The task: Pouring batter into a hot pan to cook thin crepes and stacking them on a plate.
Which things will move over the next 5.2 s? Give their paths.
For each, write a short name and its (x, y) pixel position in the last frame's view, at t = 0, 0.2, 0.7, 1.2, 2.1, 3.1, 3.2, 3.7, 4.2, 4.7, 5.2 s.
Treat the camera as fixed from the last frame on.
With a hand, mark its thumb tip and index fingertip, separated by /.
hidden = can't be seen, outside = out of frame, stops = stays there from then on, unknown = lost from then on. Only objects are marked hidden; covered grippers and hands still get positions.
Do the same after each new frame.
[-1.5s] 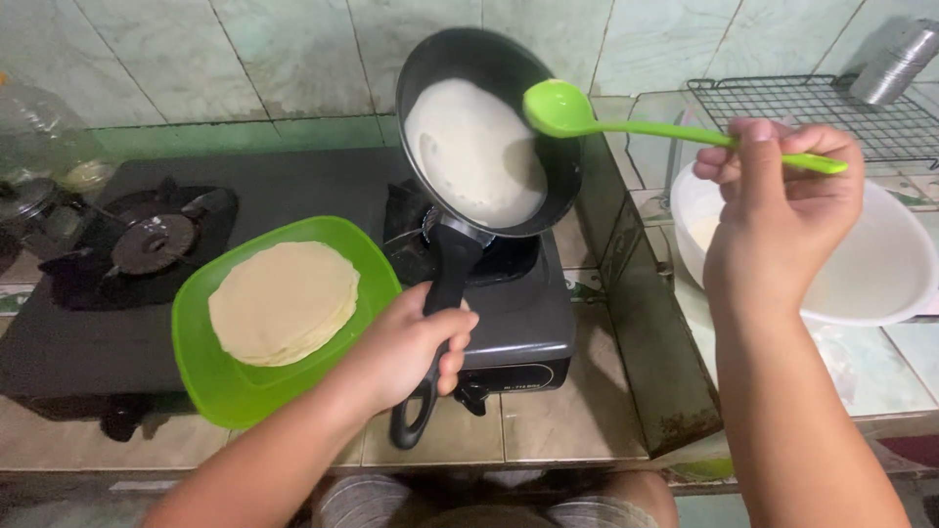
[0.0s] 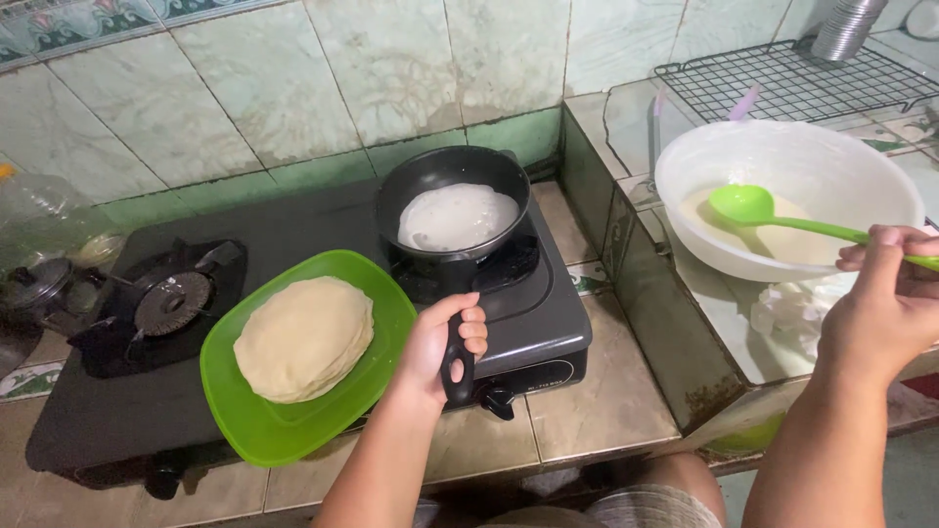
green plastic ladle: (822, 227) (818, 230) (806, 234) (802, 244) (832, 147) (802, 179) (811, 179) (806, 142) (835, 156) (820, 139) (817, 135)
white plastic mixing bowl: (788, 198) (788, 198) (788, 198) (788, 198) (762, 201) (744, 197) stops
left hand: (471, 295)/(464, 310) (470, 295)/(464, 308) (473, 324)/(518, 331) (609, 305)/(616, 295) (694, 205)/(658, 157) (665, 209)/(656, 168) stops
right hand: (883, 252)/(898, 252) (871, 246)/(898, 241) (868, 253)/(889, 250) (856, 256)/(879, 265) (882, 104)/(900, 72) (853, 112)/(874, 101) (864, 105)/(890, 94) (834, 110)/(872, 92) (859, 87)/(890, 81) (835, 103)/(863, 90) (832, 104)/(874, 87)

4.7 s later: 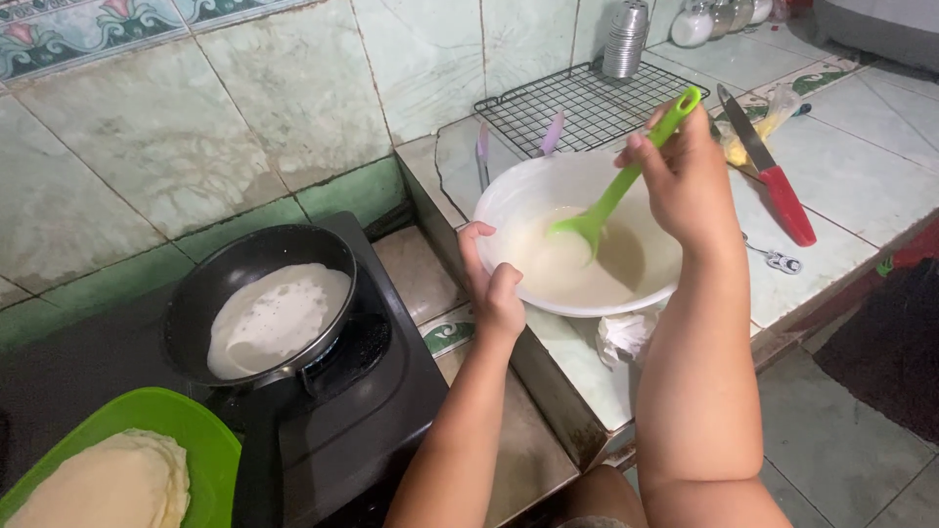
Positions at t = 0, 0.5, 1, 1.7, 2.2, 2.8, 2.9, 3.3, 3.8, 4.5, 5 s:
green plastic ladle: (627, 176) (623, 172) (607, 205) (631, 183) (607, 206) (634, 186) (627, 183) (583, 189) (616, 194) (573, 200) (595, 212)
right hand: (630, 142)/(648, 127) (627, 143)/(656, 124) (625, 154)/(632, 151) (633, 137)/(666, 129) (616, 148)/(647, 147) (629, 135)/(656, 126) (608, 146)/(644, 132) (577, 178)/(596, 164) (611, 169)/(625, 158) (565, 197)/(585, 182) (596, 184)/(597, 172)

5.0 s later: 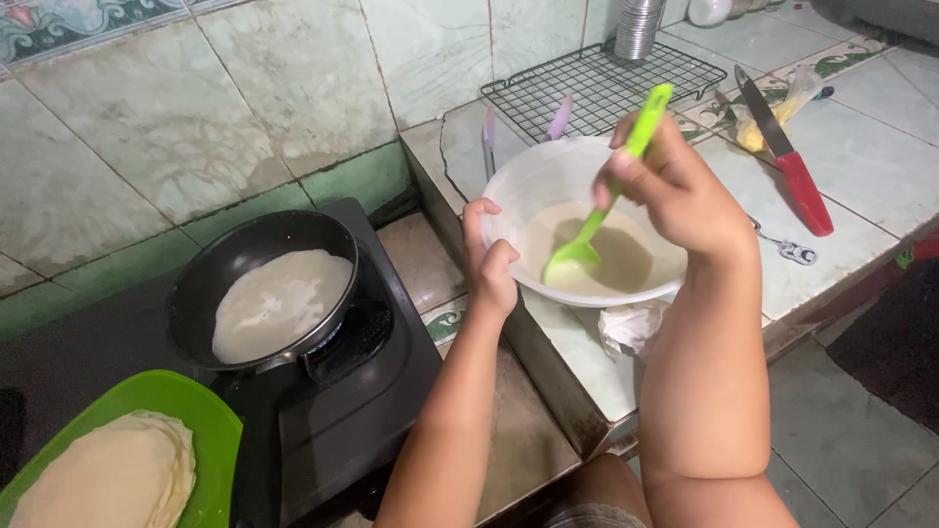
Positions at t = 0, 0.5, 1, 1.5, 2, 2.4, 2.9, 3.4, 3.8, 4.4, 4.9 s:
green plastic ladle: (612, 191) (615, 182) (635, 166) (596, 179) (613, 169) (583, 178) (644, 182) (762, 213) (719, 222) (685, 255) (685, 255)
white plastic mixing bowl: (585, 221) (587, 221) (583, 220) (581, 219) (579, 220) (580, 219) (590, 221) (631, 242) stops
left hand: (507, 251)/(497, 210) (509, 251)/(498, 210) (509, 249)/(499, 211) (508, 250)/(498, 213) (508, 250)/(498, 213) (508, 249)/(498, 212) (512, 246)/(501, 210) (515, 275)/(508, 251) (521, 312)/(515, 303) (501, 340)/(513, 318) (521, 348)/(525, 343)
right hand: (613, 162)/(615, 150) (626, 135)/(628, 140) (620, 131)/(639, 132) (612, 138)/(613, 146) (623, 130)/(636, 133) (601, 148)/(604, 153) (653, 116)/(652, 130) (766, 111)/(850, 98) (759, 105)/(770, 114) (751, 175)/(797, 176) (659, 290)/(676, 289)

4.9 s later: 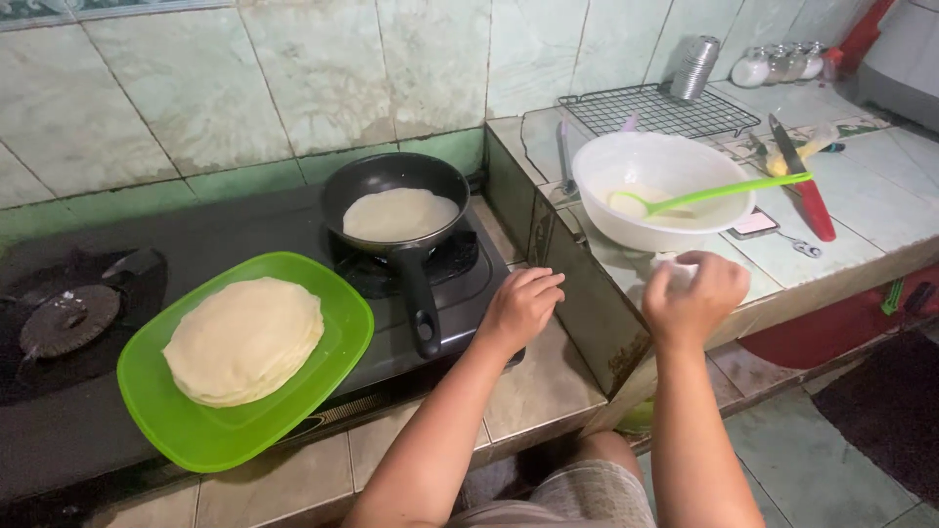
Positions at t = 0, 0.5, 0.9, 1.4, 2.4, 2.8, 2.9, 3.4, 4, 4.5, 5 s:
left hand: (554, 300)/(559, 295) (618, 305)/(625, 301) (614, 332)/(621, 318) (618, 328)/(621, 316) (630, 340)/(640, 332) (598, 325)/(601, 310) (573, 316)/(574, 297) (466, 231)/(408, 260) (368, 283)/(448, 239) (550, 241)/(573, 232) (513, 205)/(528, 236)
right hand: (674, 262)/(688, 262) (616, 302)/(602, 254) (606, 304)/(602, 288) (608, 307)/(597, 284) (603, 295)/(613, 292) (555, 256)/(565, 250) (515, 231)/(533, 228) (374, 228)/(355, 197) (464, 194)/(460, 196) (560, 253)/(546, 282) (528, 204)/(517, 236)

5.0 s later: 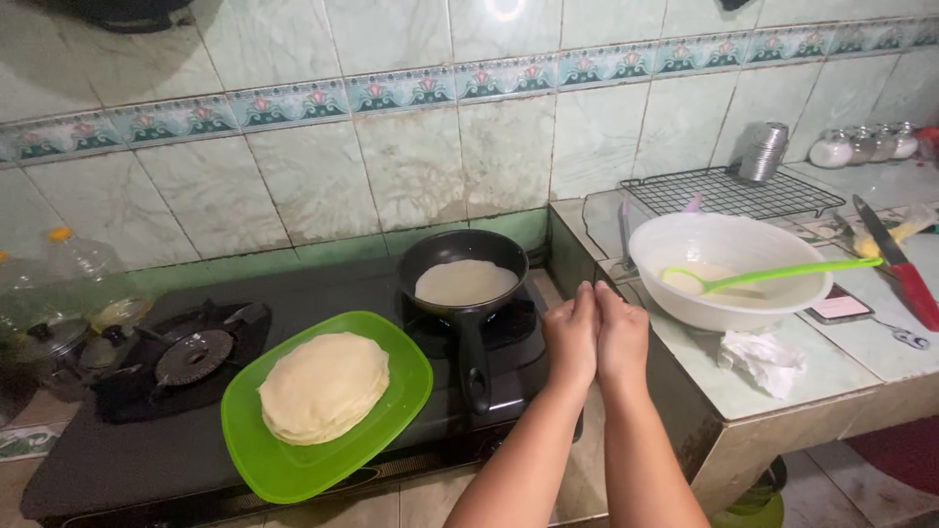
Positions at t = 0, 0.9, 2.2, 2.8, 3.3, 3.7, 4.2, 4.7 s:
left hand: (587, 287)/(601, 316) (656, 274)/(685, 265) (648, 282)/(653, 281) (669, 280)/(675, 281) (762, 359)/(771, 392) (402, 418)/(407, 415) (257, 325)/(261, 315) (276, 327)/(283, 325)
right hand: (601, 286)/(590, 315) (706, 310)/(640, 288) (645, 323)/(611, 356) (661, 328)/(631, 364) (623, 438)/(611, 391) (393, 460)/(387, 428) (385, 332)/(380, 319) (371, 345)/(368, 322)

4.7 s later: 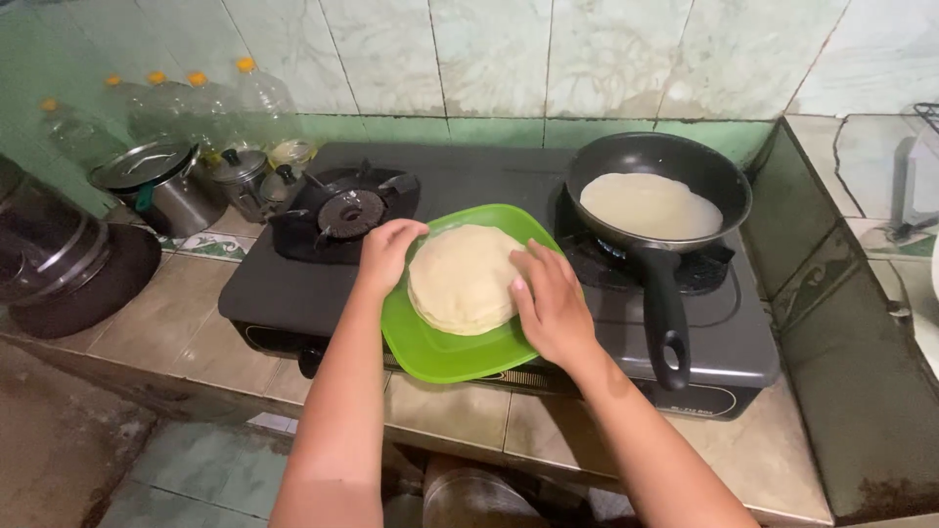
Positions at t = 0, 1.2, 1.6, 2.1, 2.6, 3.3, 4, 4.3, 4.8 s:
thin cooked crepe: (467, 276) (467, 276) (467, 276) (467, 276) (467, 276) (454, 289) (446, 283) (447, 282) (444, 272)
left hand: (415, 229)/(422, 228) (427, 239)/(429, 235) (426, 238)/(429, 231) (395, 250)/(397, 259) (420, 335)/(420, 308) (426, 337)/(425, 316) (405, 300)/(406, 283) (407, 309)/(404, 296) (396, 288)/(399, 277)
right hand: (517, 283)/(518, 254) (513, 294)/(525, 263) (516, 295)/(527, 265) (521, 284)/(520, 267) (490, 333)/(475, 308) (492, 321)/(477, 311) (476, 282)/(470, 269) (483, 282)/(483, 274) (485, 267)/(487, 259)

